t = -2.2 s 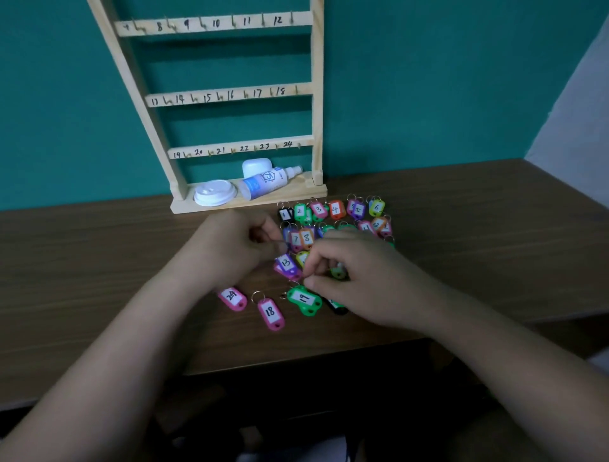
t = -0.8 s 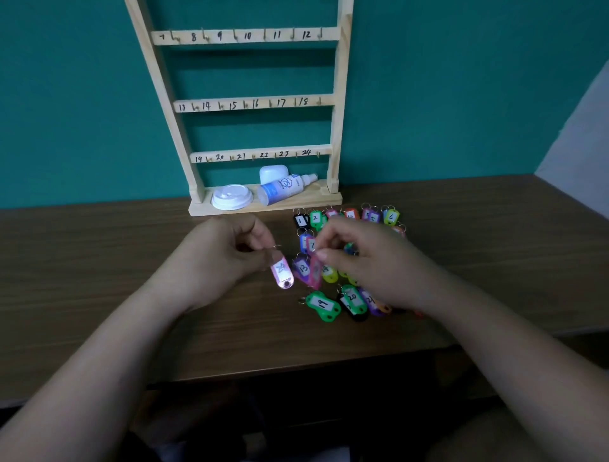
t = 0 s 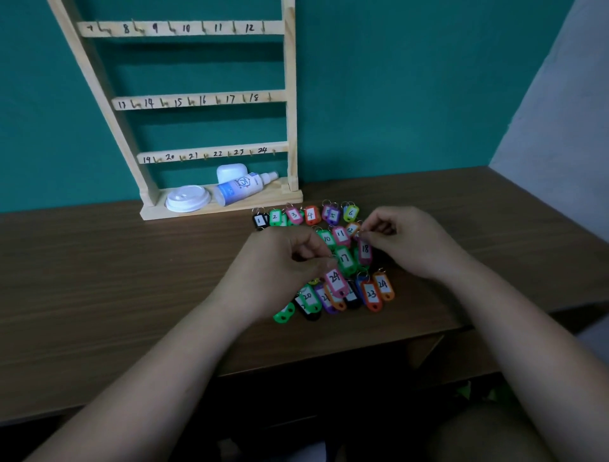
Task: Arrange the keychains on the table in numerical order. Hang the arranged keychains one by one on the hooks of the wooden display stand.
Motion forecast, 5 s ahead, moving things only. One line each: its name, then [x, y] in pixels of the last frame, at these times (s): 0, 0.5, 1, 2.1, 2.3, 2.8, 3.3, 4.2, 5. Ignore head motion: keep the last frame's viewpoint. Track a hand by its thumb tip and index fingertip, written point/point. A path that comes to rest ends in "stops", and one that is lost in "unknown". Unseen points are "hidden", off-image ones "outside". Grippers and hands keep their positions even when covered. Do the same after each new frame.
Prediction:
pink key tag 24: [335, 280] [367, 284] [384, 284] hidden hidden hidden hidden hidden hidden
black key tag 1: [261, 220] [261, 220] [261, 220] [261, 220] [261, 220] [266, 220] [264, 216] [192, 119] outside
black key tag 1: hidden hidden hidden hidden hidden [263, 232] [264, 223] [175, 161] [75, 75]
left hand: [333, 261]/[327, 263] [361, 264]/[361, 263] [383, 263]/[382, 254] [241, 199]/[250, 192] [244, 198]/[251, 192] [248, 203]/[249, 201] [247, 204]/[245, 203] [123, 120]/[137, 122] outside
right hand: [362, 233]/[360, 234] [364, 231]/[361, 229] [371, 229]/[365, 226] [267, 204]/[264, 209] [264, 208]/[264, 211] [268, 211]/[266, 212] [265, 204]/[258, 205] [196, 98]/[195, 104] outside

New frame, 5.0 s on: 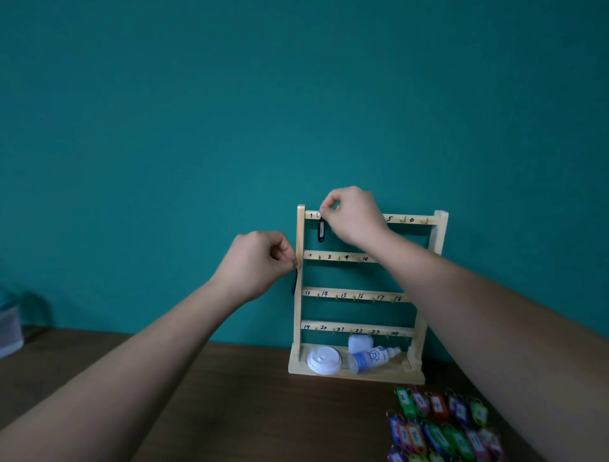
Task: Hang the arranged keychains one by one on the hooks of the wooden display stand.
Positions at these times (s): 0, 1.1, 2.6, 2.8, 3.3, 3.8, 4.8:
black key tag 1: [295, 281] [320, 232] stops
green key tag 2: [405, 402] [405, 402] [405, 402] [405, 402] [405, 404] [396, 409] [360, 373]
green key tag 2: hidden hidden hidden hidden hidden [410, 406] [388, 368]
left hand: [289, 264]/[291, 265] [311, 208]/[316, 211] [390, 383]/[394, 379] [391, 388]/[392, 387] [382, 382]/[384, 395] [384, 393]/[378, 397] [349, 356]/[356, 361]
right hand: [328, 209]/[323, 217] [338, 210]/[334, 214] [417, 396]/[405, 384] [416, 397]/[403, 387] [411, 398]/[406, 395] [412, 397]/[411, 393] [397, 363]/[398, 366]

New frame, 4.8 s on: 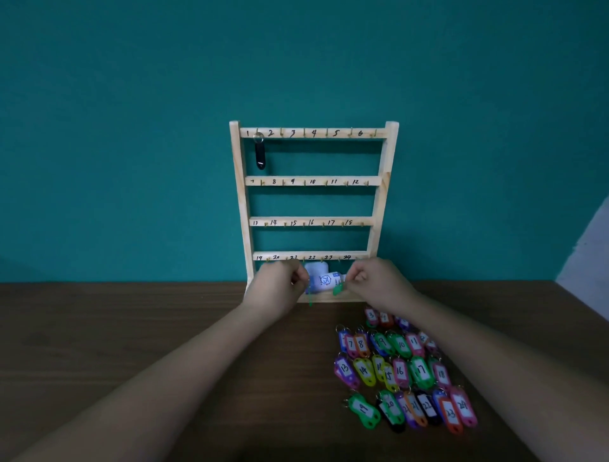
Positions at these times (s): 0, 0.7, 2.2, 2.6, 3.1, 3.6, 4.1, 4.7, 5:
green key tag 2: [310, 295] [265, 209] hidden [283, 154] stops
green key tag 2: [338, 288] [288, 152] hidden hidden hidden hidden hidden hidden hidden
pink key tag 3: [372, 316] [372, 316] [372, 316] [372, 316] [372, 316] [372, 316] [365, 312] [326, 235] [306, 197]
green key tag 3: hidden hidden hidden hidden hidden hidden [372, 314] [347, 245] [336, 200]
left hand: [299, 280]/[305, 284] [257, 197]/[261, 201] [288, 142]/[291, 144] [336, 252]/[341, 253] [351, 296]/[350, 303] [364, 300]/[363, 302] [364, 293]/[365, 296] [326, 215]/[328, 220] [301, 180]/[303, 185]
right hand: [346, 283]/[347, 286] [297, 132]/[298, 142] [346, 219]/[345, 219] [379, 299]/[375, 296] [376, 303]/[382, 309] [380, 306]/[382, 316] [377, 298]/[376, 304] [354, 232]/[353, 238] [342, 188]/[342, 195]

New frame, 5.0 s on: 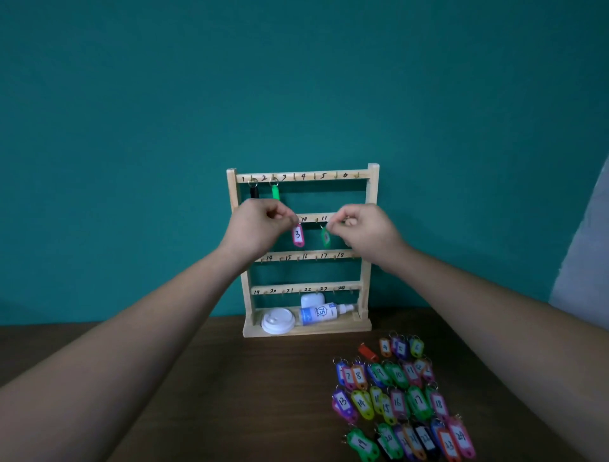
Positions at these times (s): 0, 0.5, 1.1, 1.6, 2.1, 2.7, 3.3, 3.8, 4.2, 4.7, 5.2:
pink key tag 3: [298, 234] [280, 207] [274, 220] [267, 232] [293, 189] [300, 196] [295, 198] stops
green key tag 3: [325, 236] [296, 191] [301, 185] [295, 194] hidden hidden hidden hidden hidden hidden hidden
red key tag 4: [367, 352] [367, 352] [367, 352] [367, 352] [367, 352] [367, 352] [367, 352] [373, 354] [364, 352] [350, 316] [312, 272]
orange key tag 4: [385, 347] [385, 347] [385, 347] [385, 347] [385, 347] [385, 347] [385, 347] [385, 347] [382, 348] [373, 326] [328, 230]
left hand: [293, 220]/[295, 224] [280, 190]/[275, 195] [274, 202]/[268, 209] [271, 215]/[263, 220] [288, 168]/[287, 176] [286, 180]/[285, 179] [336, 324]/[340, 324] [351, 346]/[369, 339] [344, 335]/[352, 338] [329, 303]/[331, 304] [305, 257]/[305, 258]
right hand: [331, 225]/[331, 231] [302, 174]/[302, 181] [303, 172]/[301, 178] [309, 174]/[305, 176] [329, 225]/[325, 208] [347, 269]/[343, 268] [390, 331]/[386, 331] [385, 339]/[382, 335] [387, 338]/[384, 337] [369, 312]/[372, 314] [335, 208]/[335, 217]

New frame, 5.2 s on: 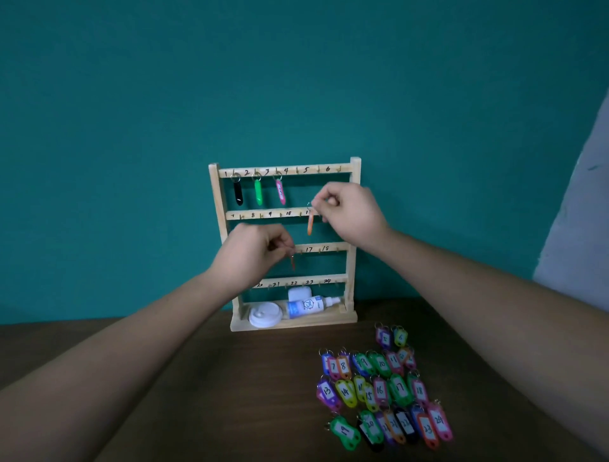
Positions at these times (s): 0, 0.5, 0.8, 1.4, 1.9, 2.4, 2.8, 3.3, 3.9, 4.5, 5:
red key tag 4: [293, 264] [277, 260] [282, 243] [292, 187] [297, 187] [298, 190] stops
orange key tag 4: [310, 223] [297, 186] [299, 188] [297, 190] hidden hidden hidden hidden hidden hidden hidden
purple key tag 5: [384, 337] [384, 337] [384, 337] [384, 337] [384, 337] [384, 337] [384, 337] [384, 337] [386, 330] [347, 261] [321, 188]
pink key tag 5: hidden hidden hidden hidden hidden hidden hidden hidden [376, 327] [322, 266] [298, 262]
left hand: [289, 250]/[289, 251] [271, 240]/[276, 240] [272, 226]/[275, 224] [283, 162]/[287, 158] [293, 168]/[290, 163] [328, 215]/[327, 211] [357, 302]/[358, 300] [373, 315]/[377, 313] [364, 307]/[368, 311] [316, 253]/[319, 261] [289, 240]/[289, 245]
right hand: [317, 202]/[318, 210] [306, 163]/[302, 173] [307, 165]/[308, 173] [336, 201]/[329, 202] [355, 232]/[349, 233] [369, 280]/[366, 281] [389, 324]/[386, 320] [391, 325]/[391, 325] [386, 315]/[383, 317] [353, 246]/[351, 254] [329, 170]/[328, 181]

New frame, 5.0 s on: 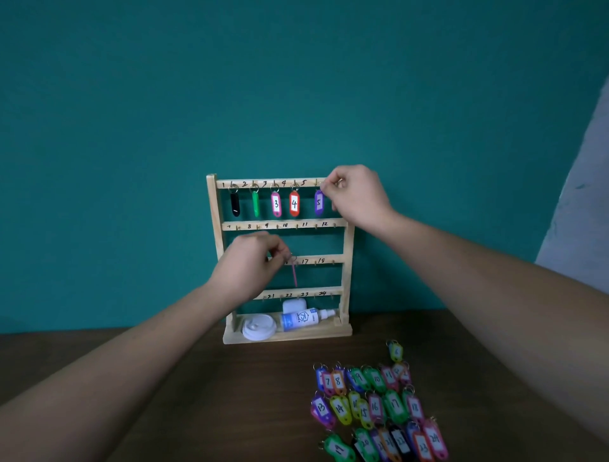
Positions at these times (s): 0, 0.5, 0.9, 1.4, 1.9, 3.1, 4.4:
pink key tag 5: [294, 274] [293, 252] [308, 207] [313, 194] [314, 198] stops
yellow key tag 6: [396, 351] [396, 351] [396, 351] [396, 351] [396, 351] [396, 351] [402, 331]
left hand: [286, 252]/[286, 258] [289, 232]/[288, 238] [303, 186]/[303, 193] [299, 170]/[306, 178] [305, 173]/[308, 181] [372, 315]/[374, 312] [358, 314]/[360, 319]
right hand: [327, 184]/[326, 194] [326, 182]/[326, 193] [341, 207]/[339, 210] [375, 250]/[373, 257] [381, 268]/[379, 271] [392, 342]/[393, 335] [402, 319]/[402, 322]

